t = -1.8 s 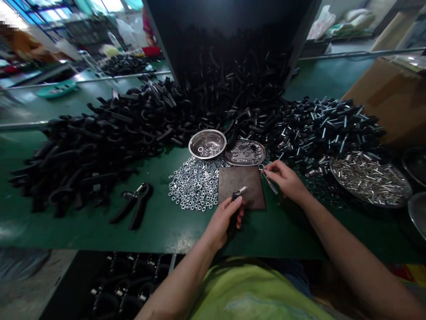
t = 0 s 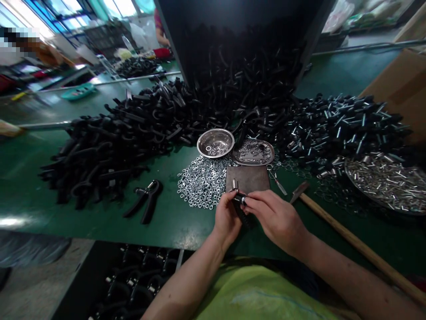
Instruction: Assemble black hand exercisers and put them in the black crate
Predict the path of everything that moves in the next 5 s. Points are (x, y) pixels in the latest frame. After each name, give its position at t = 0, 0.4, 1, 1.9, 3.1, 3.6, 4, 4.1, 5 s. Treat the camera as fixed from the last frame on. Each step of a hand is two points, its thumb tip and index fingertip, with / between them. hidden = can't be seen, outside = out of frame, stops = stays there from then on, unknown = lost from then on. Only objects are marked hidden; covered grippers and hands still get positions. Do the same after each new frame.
black hand exerciser handle with spring: (240, 203) (236, 201) (237, 194) (243, 195) (244, 196) (245, 196) (244, 195) (239, 191) (238, 191)
right hand: (251, 208)/(244, 205) (245, 200)/(241, 190) (247, 188)/(246, 193) (210, 148)/(212, 147) (249, 174)/(246, 176) (250, 158)/(248, 161) (256, 155)/(250, 155) (258, 154)/(253, 153) (249, 182)/(245, 182)

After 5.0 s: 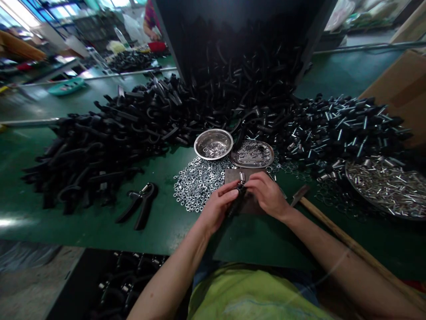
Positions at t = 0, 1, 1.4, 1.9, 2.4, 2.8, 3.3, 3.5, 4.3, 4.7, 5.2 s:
black hand exerciser handle with spring: (238, 197) (244, 199) (244, 199) (244, 198) (257, 202) (263, 212) (255, 213) (255, 222) (249, 223) (250, 222) (243, 222)
black hooked exerciser handle: hidden hidden hidden hidden hidden hidden (211, 188) (234, 205) (232, 209) (232, 217) (226, 211)
wooden-handled hammer: (339, 232) (311, 207) (278, 200) (320, 215) (347, 241) stops
left hand: (237, 191)/(240, 183) (250, 213)/(241, 195) (250, 213)/(241, 194) (250, 210)/(238, 193) (254, 212)/(247, 193) (120, 170)/(121, 168) (221, 197)/(215, 186) (261, 223)/(246, 205) (255, 223)/(234, 186) (246, 225)/(232, 190) (245, 221)/(225, 188)
right hand: (250, 187)/(245, 187) (320, 213)/(312, 199) (285, 209)/(272, 191) (314, 211)/(310, 193) (259, 198)/(256, 190) (261, 197)/(258, 194) (260, 196)/(253, 195) (260, 204)/(254, 205) (259, 206)/(258, 209) (254, 203)/(251, 212) (254, 209)/(249, 207)

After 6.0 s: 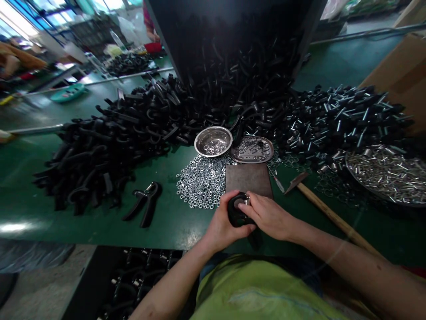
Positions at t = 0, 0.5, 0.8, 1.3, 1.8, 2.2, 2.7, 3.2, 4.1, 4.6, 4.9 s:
black hand exerciser handle with spring: (251, 222) (253, 203) (253, 204) (253, 204) (253, 204) (253, 204) (252, 202) (254, 203) (254, 206) (254, 205) (234, 197)
black hooked exerciser handle: (234, 214) (235, 203) (235, 202) (235, 202) (235, 202) (235, 202) (235, 204) (238, 195) (235, 198) (234, 194) (223, 188)
wooden-handled hammer: (336, 220) (336, 220) (336, 220) (336, 220) (336, 220) (336, 220) (336, 220) (343, 216) (292, 228) (299, 228) (352, 237)
left hand: (251, 227)/(236, 192) (238, 179)/(235, 167) (210, 151)/(211, 148) (212, 146)/(213, 144) (220, 153)/(214, 155) (229, 197)/(227, 198) (240, 192)/(241, 191) (244, 194)/(247, 195) (239, 203)/(236, 193) (239, 201)/(236, 188) (230, 192)/(226, 176)
right hand: (241, 204)/(243, 208) (244, 178)/(250, 181) (217, 144)/(218, 144) (213, 142)/(215, 141) (223, 141)/(223, 142) (247, 174)/(239, 173) (247, 179)/(236, 173) (318, 200)/(322, 199) (275, 213)/(260, 198) (274, 213)/(259, 198) (320, 217)/(315, 203)

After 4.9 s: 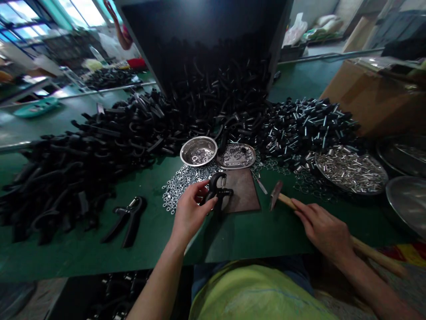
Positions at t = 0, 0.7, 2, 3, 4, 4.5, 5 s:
black hand exerciser handle with spring: (220, 203) (228, 196) (228, 198) (228, 201) (230, 200) (230, 203) (231, 195)
black hooked exerciser handle: (208, 195) (238, 199) (245, 203) (244, 204) (244, 207) (245, 212) (244, 204)
wooden-handled hammer: (323, 227) hidden hidden (287, 194) hidden hidden hidden
metal tweezers: (260, 184) (261, 177) (259, 164) (255, 161) (240, 174) (227, 181) (256, 164)
left hand: (216, 198)/(211, 183) (235, 207)/(224, 195) (231, 204)/(226, 203) (231, 164)/(231, 162) (230, 193)/(229, 194) (229, 193)/(228, 193) (232, 193)/(232, 194)
right hand: (298, 214)/(293, 201) (261, 178)/(255, 177) (250, 165)/(249, 162) (252, 167)/(251, 165) (237, 173)/(241, 170) (226, 188)/(225, 186) (255, 167)/(255, 163)

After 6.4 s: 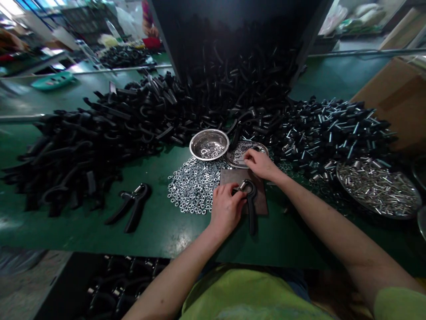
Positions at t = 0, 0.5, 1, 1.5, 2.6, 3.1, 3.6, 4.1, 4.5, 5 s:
wooden-handled hammer: hidden hidden hidden hidden hidden hidden (339, 237) (296, 200) (292, 213) (300, 212)
left hand: (244, 199)/(246, 194) (241, 204)/(245, 194) (241, 203)/(245, 194) (241, 205)/(246, 194) (239, 205)/(246, 195) (236, 208)/(245, 195) (236, 207)/(245, 195) (236, 207)/(245, 195) (238, 208)/(240, 197) (236, 207)/(235, 205)
right hand: (246, 161)/(244, 161) (246, 180)/(247, 180) (248, 180)/(248, 180) (246, 180)/(246, 181) (249, 181)/(249, 182) (249, 183)/(246, 181) (320, 224)/(321, 220) (285, 197)/(274, 175) (281, 203)/(268, 185) (287, 216)/(276, 190)

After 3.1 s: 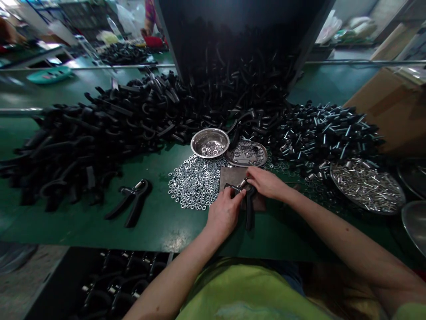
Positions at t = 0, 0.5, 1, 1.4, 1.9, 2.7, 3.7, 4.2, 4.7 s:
black hand exerciser handle with spring: (236, 192) (236, 191) (236, 190) (236, 191) (236, 192) (121, 200) (126, 201) stops
black hooked exerciser handle: (250, 204) (250, 204) (250, 202) (250, 204) (250, 203) (134, 200) (140, 200) stops
wooden-handled hammer: hidden (334, 232) (298, 195) (294, 209) (308, 213) (327, 232) (321, 222) stops
black exerciser handle: hidden hidden hidden hidden hidden hidden hidden (226, 165) (169, 184)
left hand: (236, 203)/(244, 191) (236, 203)/(244, 191) (236, 202)/(245, 191) (238, 204)/(240, 193) (235, 202)/(235, 201) (122, 203)/(118, 200) (243, 127)/(238, 122) (228, 166)/(229, 161) (178, 185)/(177, 181)
right hand: (248, 180)/(246, 178) (315, 218)/(315, 216) (283, 191)/(273, 171) (279, 197)/(267, 181) (285, 207)/(275, 184) (314, 228)/(309, 214) (295, 150)/(286, 149) (294, 150)/(282, 148) (283, 154)/(282, 156)

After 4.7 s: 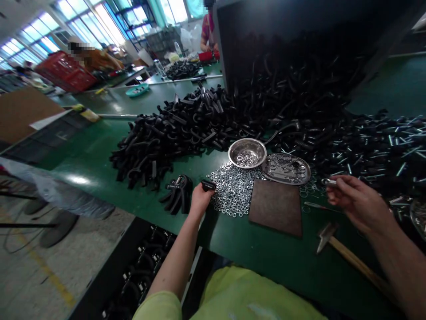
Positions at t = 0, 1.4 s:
black exerciser handle: (207, 187) (260, 209)
metal spring with adjusting screw: (330, 182) (285, 214)
left hand: (215, 189)/(214, 185) (280, 220)/(276, 214)
right hand: (335, 180)/(332, 181) (285, 216)/(284, 210)

